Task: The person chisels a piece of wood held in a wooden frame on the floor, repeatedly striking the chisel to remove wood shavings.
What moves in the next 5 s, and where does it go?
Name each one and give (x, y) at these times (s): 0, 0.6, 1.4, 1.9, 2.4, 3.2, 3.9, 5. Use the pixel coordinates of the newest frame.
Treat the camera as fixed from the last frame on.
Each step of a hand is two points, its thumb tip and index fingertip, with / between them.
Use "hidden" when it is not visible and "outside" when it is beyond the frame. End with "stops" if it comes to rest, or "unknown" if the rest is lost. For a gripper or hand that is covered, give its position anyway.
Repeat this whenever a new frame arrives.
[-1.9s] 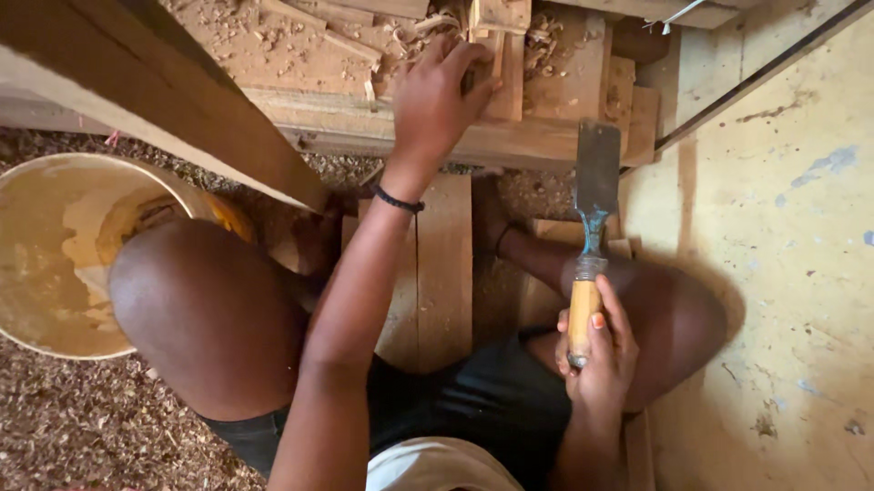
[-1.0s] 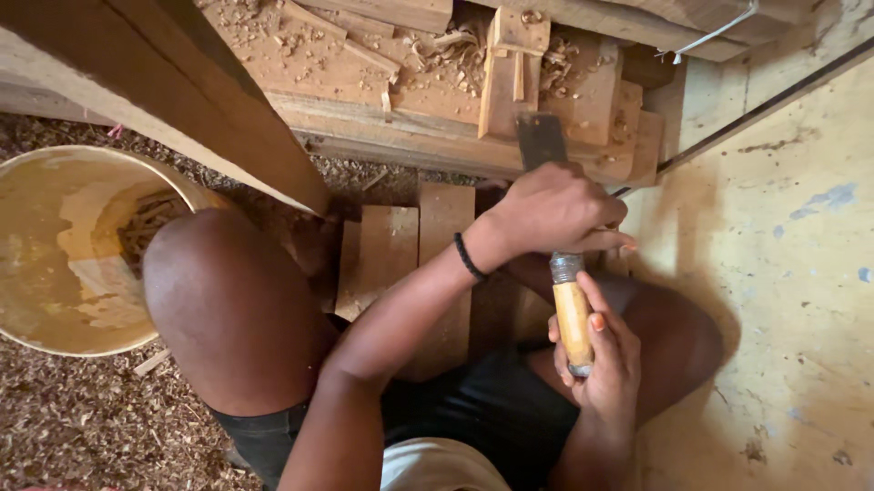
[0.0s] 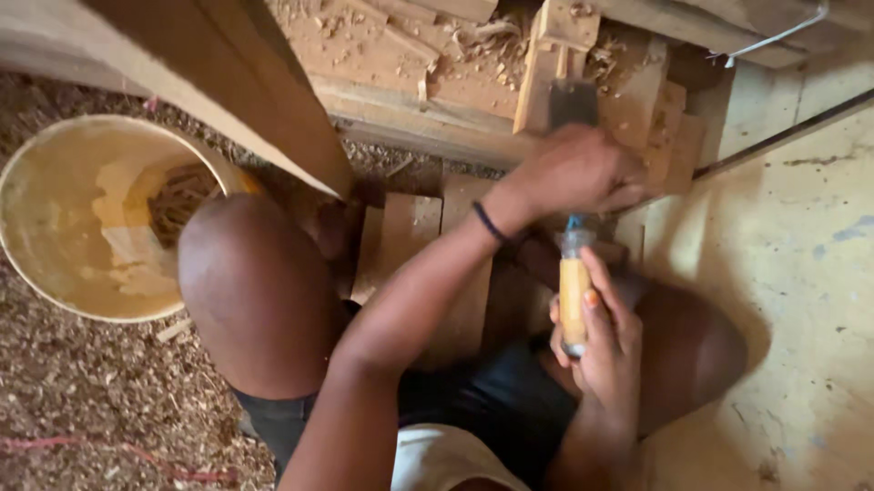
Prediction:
wide chisel with wooden handle: (574, 218) (599, 203) (623, 254) (588, 241) (580, 234) (566, 212) (590, 191) (605, 237)
left hand: (645, 192)/(614, 187) (621, 178)/(623, 149) (544, 103)/(528, 66) (667, 251)/(668, 196) (654, 235)/(620, 209) (633, 188)/(622, 178) (610, 166)/(612, 139) (550, 119)/(536, 68)
right hand: (593, 291)/(582, 250) (615, 280)/(601, 239) (634, 333)/(624, 291) (625, 323)/(602, 277) (616, 315)/(593, 270) (580, 282)/(566, 242) (609, 264)/(589, 225) (611, 313)/(604, 273)

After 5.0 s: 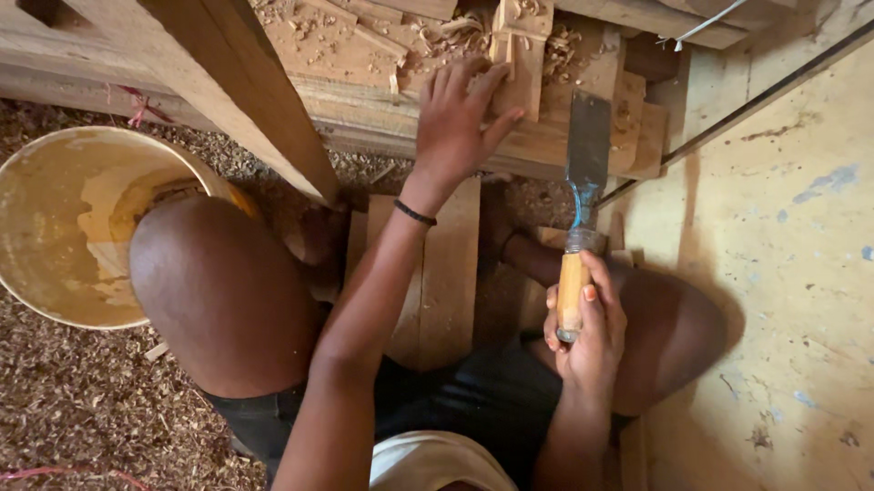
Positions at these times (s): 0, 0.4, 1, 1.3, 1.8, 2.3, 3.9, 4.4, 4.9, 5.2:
wide chisel with wooden handle: (580, 218) (576, 219) (556, 216) (552, 211) (546, 206) (536, 168) (584, 210) (581, 212) stops
small wooden strip: (380, 41) (380, 41) (380, 41) (380, 41) (380, 41) (380, 41) (380, 41) (380, 41) (380, 37) (407, 42)
left hand: (519, 111)/(501, 64) (537, 114)/(506, 46) (630, 212)/(593, 197) (617, 196)/(578, 194) (613, 187)/(589, 184) (597, 142)/(588, 127) unknown
right hand: (592, 290)/(583, 254) (593, 292)/(582, 256) (591, 288)/(571, 251) (585, 282)/(564, 247) (568, 273)/(550, 242) (546, 222)/(534, 195) (578, 265)/(577, 237) (567, 265)/(572, 237) (555, 271)/(567, 241) (556, 272)/(566, 242)

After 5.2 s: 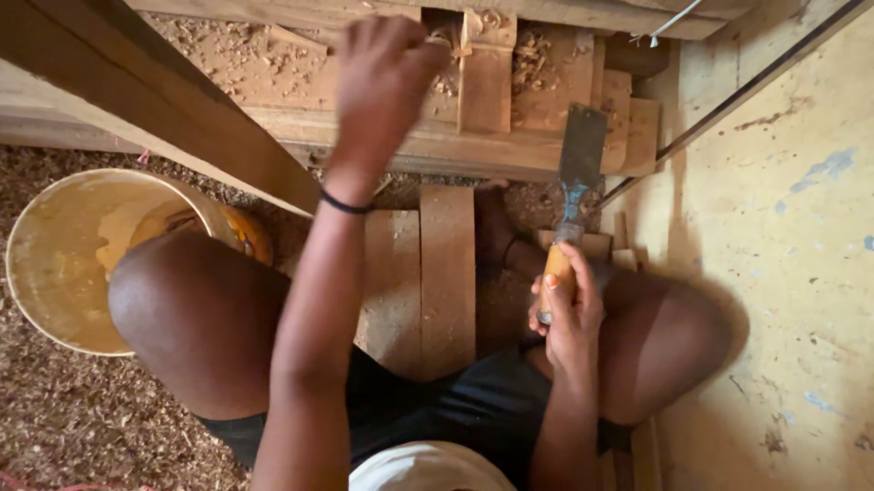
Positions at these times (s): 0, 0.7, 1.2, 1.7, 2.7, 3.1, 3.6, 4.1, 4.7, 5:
wide chisel with wooden handle: (568, 215) (568, 217) (567, 217) (566, 216) (544, 223) (537, 235) (540, 233) (540, 233) (528, 234) (520, 230)
small wooden strip: (382, 64) (442, 68) (485, 71) stops
left hand: (432, 62)/(437, 64) (490, 95)/(497, 103) (486, 95)/(495, 85) (493, 109)/(480, 68) (614, 246)/(589, 213) (612, 241)/(571, 227) (615, 241)/(575, 228) (615, 239)/(572, 227) (613, 228)/(573, 220) (607, 212)/(556, 206)
right hand: (551, 277)/(562, 245) (543, 281)/(556, 250) (541, 279)/(555, 247) (538, 280)/(563, 243) (580, 295)/(572, 254) (582, 304)/(568, 264) (585, 302)/(570, 261) (588, 301)/(571, 261) (563, 302)/(556, 259) (541, 300)/(550, 256)

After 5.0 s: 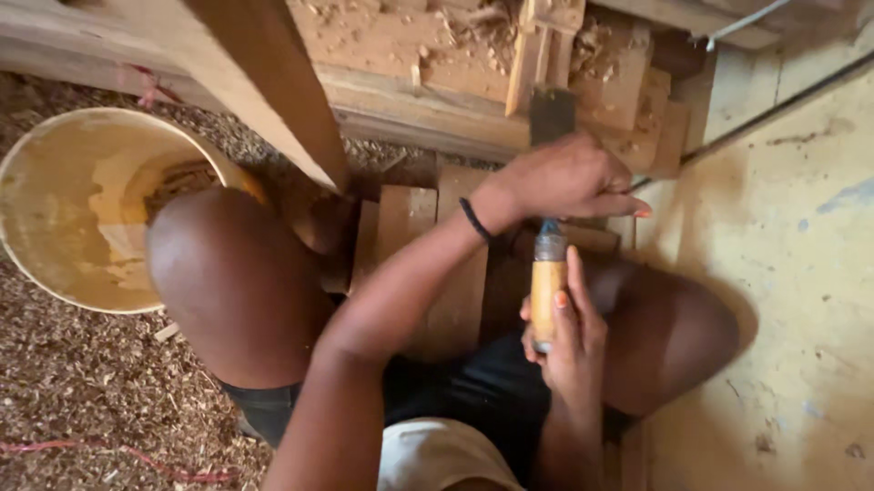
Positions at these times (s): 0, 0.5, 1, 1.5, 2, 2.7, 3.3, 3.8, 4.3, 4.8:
wide chisel with wooden handle: (549, 221) (560, 198) (555, 190) (570, 163) (606, 224) (590, 230) (580, 234) (563, 228) (560, 223) (541, 199)
left hand: (643, 213)/(590, 201) (653, 177)/(604, 168) (649, 169)/(602, 154) (619, 147)/(598, 126) (538, 93)/(532, 46) (531, 88)/(517, 51) (624, 187)/(624, 104) (644, 234)/(598, 216) (642, 212)/(605, 205) (619, 186)/(587, 177)
right hand: (566, 293)/(573, 250) (573, 271)/(583, 228) (564, 258)/(576, 214) (596, 229)/(596, 187) (610, 285)/(628, 250) (589, 295)/(607, 258) (590, 307)/(598, 265) (585, 304)/(584, 262) (582, 298)/(581, 257) (546, 266)/(554, 228)

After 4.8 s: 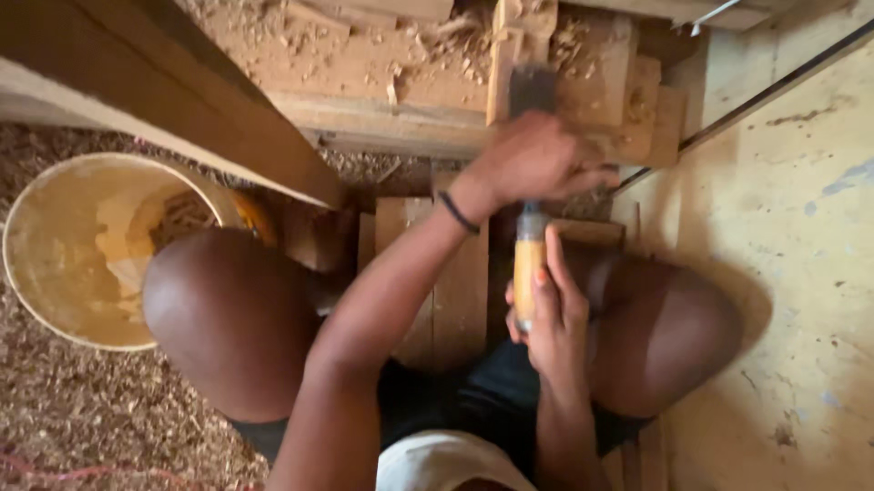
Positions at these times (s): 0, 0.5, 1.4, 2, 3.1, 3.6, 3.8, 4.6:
wide chisel with wooden handle: (530, 202) (538, 168) (552, 218) (543, 195) (591, 213) (566, 220) (571, 222) (592, 231)
left hand: (608, 182)/(575, 175) (622, 166)/(578, 151) (633, 217)/(589, 206) (630, 186)/(586, 177) (515, 91)/(498, 58) (511, 90)/(504, 65) (508, 92)/(496, 65) (549, 102)/(501, 10)
right hand: (540, 270)/(547, 229) (556, 237)/(560, 195) (577, 289)/(577, 246) (558, 268)/(566, 225) (583, 276)/(606, 238) (564, 286)/(586, 246) (569, 289)/(589, 249) (600, 310)/(615, 263)

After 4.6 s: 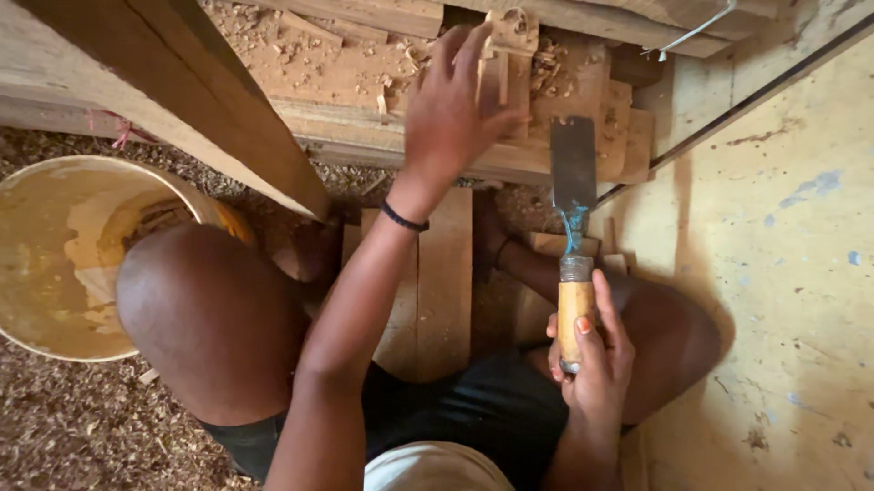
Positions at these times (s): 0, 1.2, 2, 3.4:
wide chisel with wooden handle: (574, 243) (545, 236) (527, 188) (561, 237)
left hand: (533, 118)/(488, 33) (623, 223)/(581, 216) (591, 177)/(568, 170) (640, 219)/(596, 217)
right hand: (582, 318)/(595, 274) (575, 307)/(569, 264) (539, 263)/(546, 219) (593, 302)/(587, 258)

